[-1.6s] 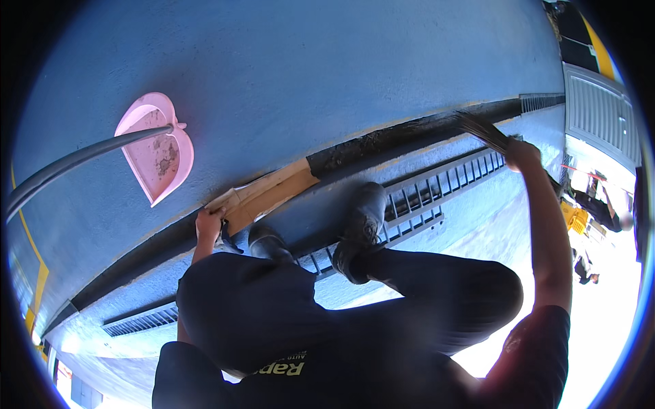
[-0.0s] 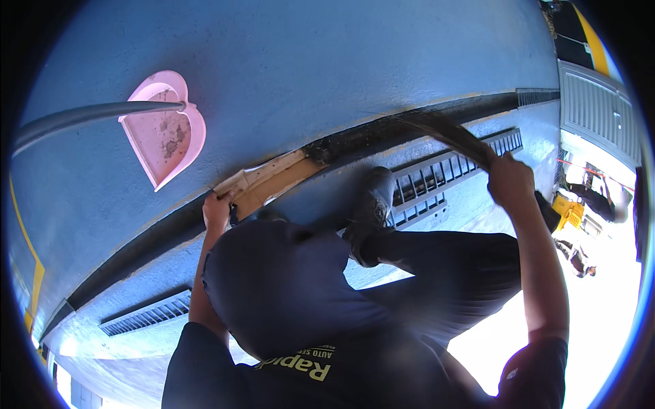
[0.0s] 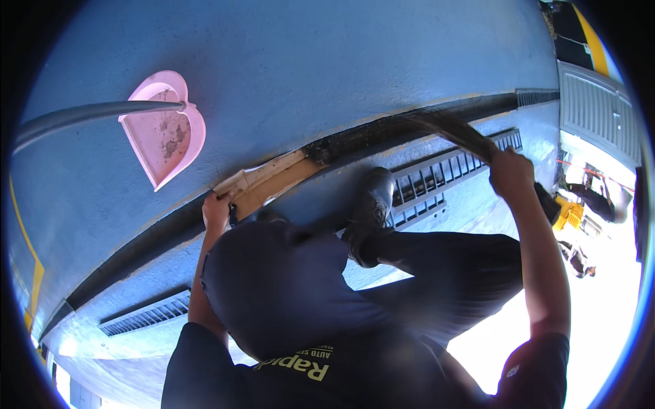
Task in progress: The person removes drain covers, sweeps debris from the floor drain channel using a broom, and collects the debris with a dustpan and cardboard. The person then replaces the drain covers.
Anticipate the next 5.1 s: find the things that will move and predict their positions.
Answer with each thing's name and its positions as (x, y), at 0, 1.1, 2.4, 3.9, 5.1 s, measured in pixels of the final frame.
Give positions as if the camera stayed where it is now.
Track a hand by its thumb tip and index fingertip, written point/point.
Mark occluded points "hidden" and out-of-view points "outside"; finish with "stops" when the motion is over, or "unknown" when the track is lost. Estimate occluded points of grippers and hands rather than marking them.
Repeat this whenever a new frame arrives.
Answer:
stick broom: (483, 151) (350, 113) (345, 78) (271, 102) (376, 88)
brown cardboard piece: (266, 183) (256, 185) (236, 212) (112, 171) (98, 182)
dark cloth glove: (232, 214) (233, 212) (208, 258) (121, 239) (108, 261)
left hand: (231, 191)/(220, 193) (231, 188)/(221, 190) (203, 230)/(201, 220) (80, 208)/(81, 194) (71, 233)/(67, 222)
right hand: (497, 164)/(490, 142) (323, 177)/(313, 161) (340, 160)/(336, 154) (316, 114)/(247, 88) (421, 109)/(380, 68)

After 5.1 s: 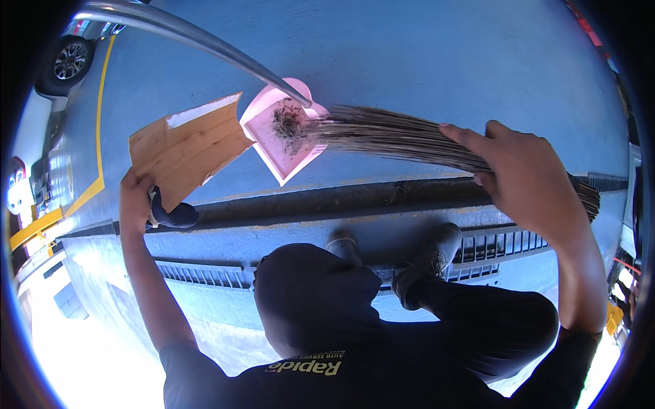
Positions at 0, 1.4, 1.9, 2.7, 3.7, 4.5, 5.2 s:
stick broom: (450, 147) (558, 213) (489, 190) (561, 222) (533, 203) (509, 209) (405, 226)
brown cardboard piece: (189, 148) (245, 236) (265, 227) (269, 227) (266, 223) (313, 216) (312, 211)
dark cloth glove: (172, 213) (204, 280) (219, 271) (225, 266) (238, 260) (279, 249) (284, 243)
left hand: (149, 175)/(148, 166) (202, 260)/(210, 252) (221, 251)/(229, 249) (226, 245)/(233, 234) (232, 241)/(231, 226) (274, 230)/(278, 214) (279, 226)/(285, 212)
right hand: (488, 176)/(456, 128) (575, 232)/(568, 213) (515, 216)/(509, 185) (574, 254)/(574, 235) (551, 219)/(550, 212) (519, 224)/(516, 207) (369, 225)/(377, 210)

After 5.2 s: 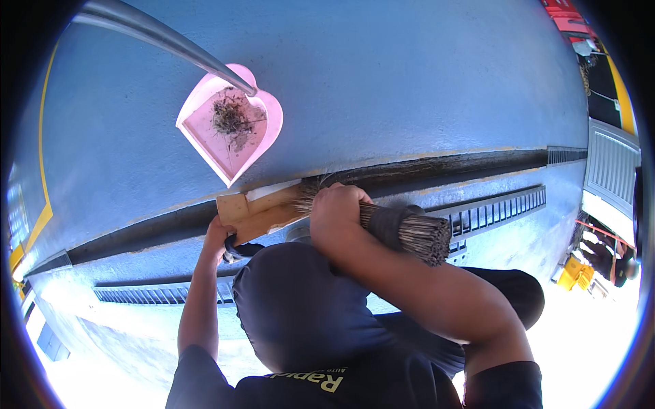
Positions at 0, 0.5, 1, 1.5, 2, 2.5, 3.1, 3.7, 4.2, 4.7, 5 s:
stick broom: (374, 217) (475, 194) (458, 170) (337, 131) (428, 122) (341, 153) (320, 159) (446, 207) (512, 202) (410, 223) (359, 235)
brown cardboard piece: (266, 209) (272, 210) (271, 210) (267, 210) (274, 208) (250, 213) (239, 219) (270, 212) (271, 214) (272, 214) (267, 214)
right hand: (334, 220)/(341, 202) (496, 209)/(486, 191) (435, 178)/(440, 170) (324, 188)/(319, 180) (399, 174)/(394, 163) (320, 198)/(314, 183) (309, 213)/(304, 197) (461, 211)/(452, 195) (505, 199)/(507, 207) (399, 234)/(403, 199) (366, 271)/(368, 226)

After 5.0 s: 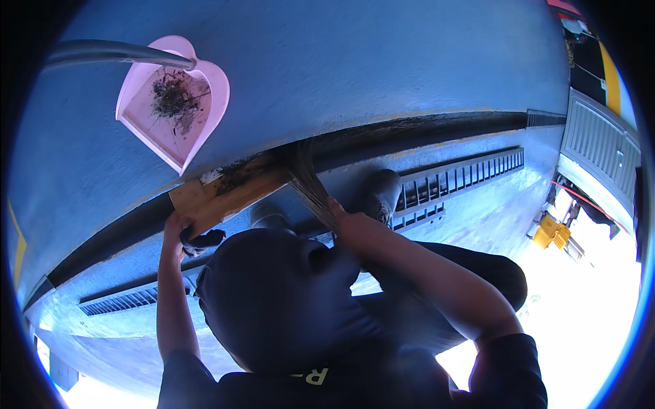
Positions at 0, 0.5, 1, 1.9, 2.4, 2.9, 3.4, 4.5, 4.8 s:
stick broom: (327, 210) (429, 185) (305, 226) (395, 228) (411, 221) (420, 220) (413, 213) (432, 202) (436, 197)
brown cardboard piece: (227, 192) (233, 192) (228, 191) (233, 188) (222, 194) (211, 211) (139, 203) (94, 175) (106, 188)
dark cloth glove: (202, 239) (204, 240) (204, 239) (207, 234) (195, 243) (185, 270) (132, 288) (85, 263) (92, 277)
left hand: (189, 219)/(191, 207) (193, 219)/(193, 205) (193, 218)/(192, 203) (198, 218)/(196, 199) (188, 226)/(184, 208) (177, 251)/(172, 234) (115, 269)/(111, 245) (48, 222)/(55, 200) (58, 239)/(62, 214)
right hand: (338, 248)/(337, 198) (437, 214)/(432, 169) (294, 223)/(292, 198) (414, 257)/(401, 203) (434, 249)/(420, 201) (441, 247)/(428, 197) (435, 235)/(419, 188) (449, 229)/(434, 175) (455, 225)/(445, 170)

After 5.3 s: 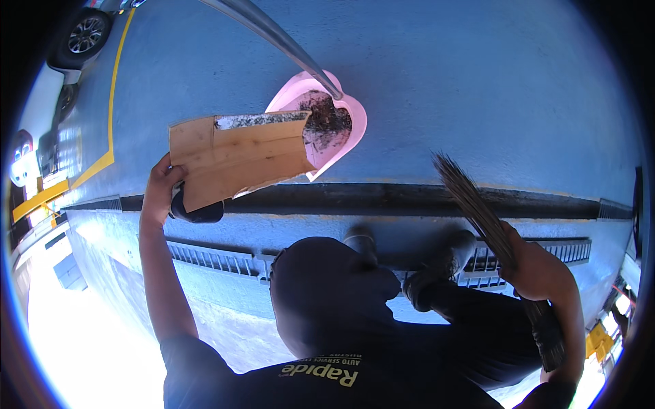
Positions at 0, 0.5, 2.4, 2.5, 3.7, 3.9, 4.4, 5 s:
stick broom: (501, 245) (506, 249) (406, 208) (406, 207) (408, 187) (415, 188) (442, 179) (536, 236)
brown cardboard piece: (238, 155) (238, 148) (228, 149) (226, 149) (233, 99) (222, 96) (187, 125) (174, 124)
dark cloth glove: (196, 211) (200, 216) (191, 215) (191, 214) (167, 142) (169, 146) (165, 198) (157, 196)
left hand: (182, 167)/(187, 151) (182, 177)/(181, 160) (171, 176)/(169, 161) (170, 176)/(168, 162) (170, 90)/(178, 74) (165, 96)/(169, 82) (148, 169)/(149, 160) (135, 174)/(140, 167)
right hand: (510, 271)/(509, 224) (510, 273)/(512, 225) (415, 238)/(405, 187) (417, 239)/(406, 189) (430, 215)/(408, 160) (438, 220)/(420, 161) (486, 218)/(471, 175) (559, 262)/(553, 248)

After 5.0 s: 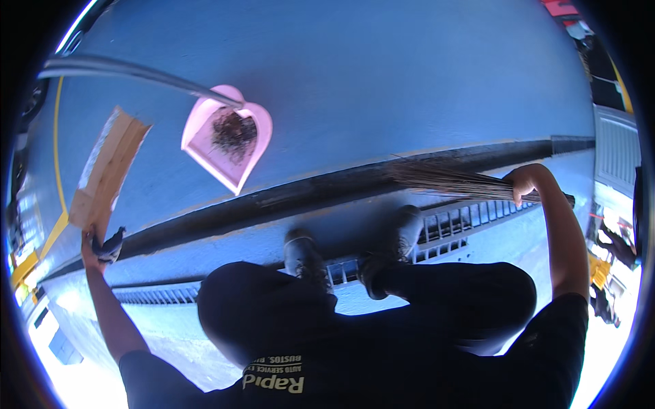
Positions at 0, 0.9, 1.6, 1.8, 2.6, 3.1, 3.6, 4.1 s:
stick broom: (486, 187) (477, 194) (484, 252) (504, 251) (512, 212) (352, 236) (429, 209) (280, 219)
brown cardboard piece: (108, 172) (113, 215) (161, 328) (193, 362) (310, 349) (223, 347) (203, 357) (205, 345)
dark cloth glove: (108, 245) (123, 300) (207, 400) outside (328, 391) (253, 382) (249, 367) (267, 383)
left hand: (85, 229)/(89, 222) (99, 279)/(105, 272) (168, 387)/(174, 372) outside/(202, 395) (298, 380)/(291, 367) (226, 369)/(225, 362) (231, 367)/(236, 361) (245, 365)/(257, 360)
right hand: (520, 205)/(509, 193) (458, 195)/(460, 192) (505, 286)/(500, 264) (519, 287)/(515, 262) (509, 215)/(511, 217) (347, 244)/(355, 230) (463, 230)/(459, 194) (290, 221)/(296, 205)

